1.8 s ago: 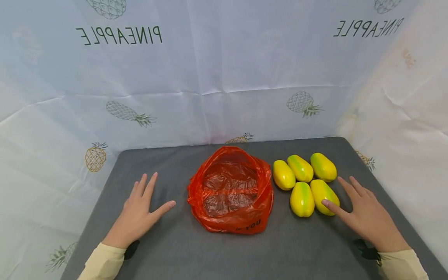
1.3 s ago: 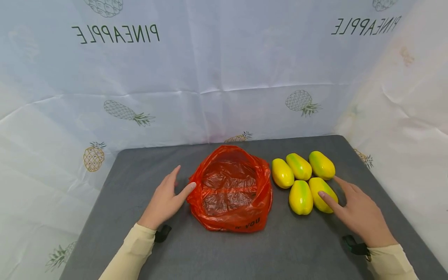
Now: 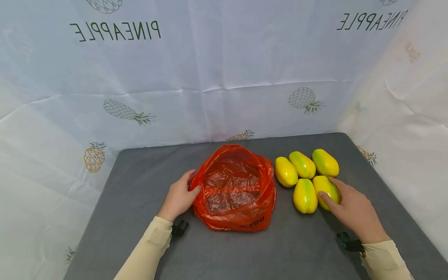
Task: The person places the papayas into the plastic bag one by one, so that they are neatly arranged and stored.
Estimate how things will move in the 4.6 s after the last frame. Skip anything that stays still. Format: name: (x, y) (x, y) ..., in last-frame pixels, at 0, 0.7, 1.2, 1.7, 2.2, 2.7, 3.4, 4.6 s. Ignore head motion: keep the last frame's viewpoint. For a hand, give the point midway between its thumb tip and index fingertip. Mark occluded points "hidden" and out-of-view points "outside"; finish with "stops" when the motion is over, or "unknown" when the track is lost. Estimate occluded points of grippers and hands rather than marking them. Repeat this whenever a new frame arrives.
yellow-green papaya: (324, 184) (320, 174) (266, 162) (230, 167) (224, 171) stops

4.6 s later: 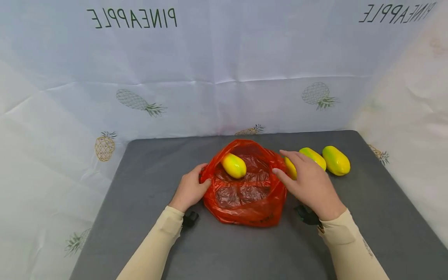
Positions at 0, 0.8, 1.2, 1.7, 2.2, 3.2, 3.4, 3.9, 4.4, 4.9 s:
yellow-green papaya: hidden (314, 192) (314, 192) (321, 191) (302, 173) (230, 180) (227, 181) (224, 185) stops
right hand: (278, 163) (315, 185) (317, 188) (322, 187) (302, 171) (227, 181) (224, 183) (221, 186) stops

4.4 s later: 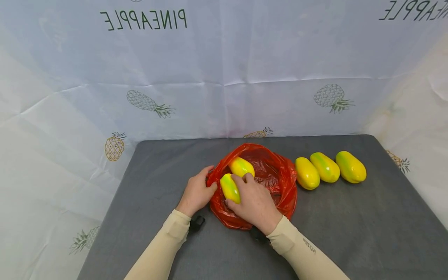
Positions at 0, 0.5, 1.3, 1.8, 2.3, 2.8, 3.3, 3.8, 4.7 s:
right hand: (229, 191) (227, 192) (260, 176) (331, 155) (357, 156) (358, 160) stops

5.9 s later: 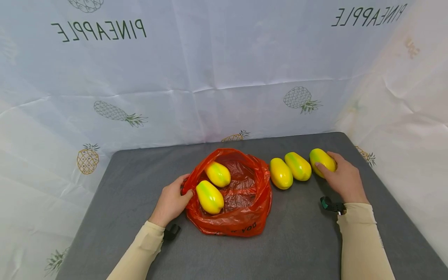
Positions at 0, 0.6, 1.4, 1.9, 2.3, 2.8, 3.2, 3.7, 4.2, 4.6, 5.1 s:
yellow-green papaya: (323, 163) (325, 158) (295, 157) (261, 160) (244, 164) (239, 169) stops
right hand: (326, 158) (327, 154) (296, 152) (260, 157) (242, 163) (237, 169) stops

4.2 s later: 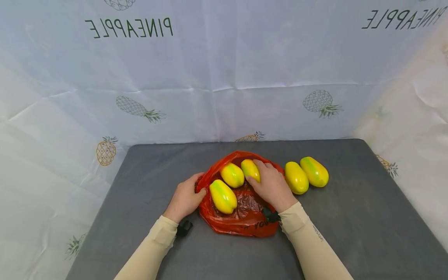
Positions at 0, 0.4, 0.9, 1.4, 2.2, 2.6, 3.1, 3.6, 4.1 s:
yellow-green papaya: (314, 172) (314, 172) (314, 172) (314, 172) (313, 172) (313, 171) (303, 164) (263, 179) (251, 197)
right hand: (251, 170) (251, 169) (251, 169) (286, 161) (315, 165) (315, 166) (304, 160) (264, 176) (249, 197)

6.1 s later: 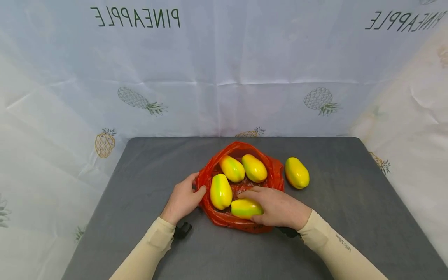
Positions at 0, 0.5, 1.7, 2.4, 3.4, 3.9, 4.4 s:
right hand: (245, 210) (249, 198) (295, 162) (296, 165) stops

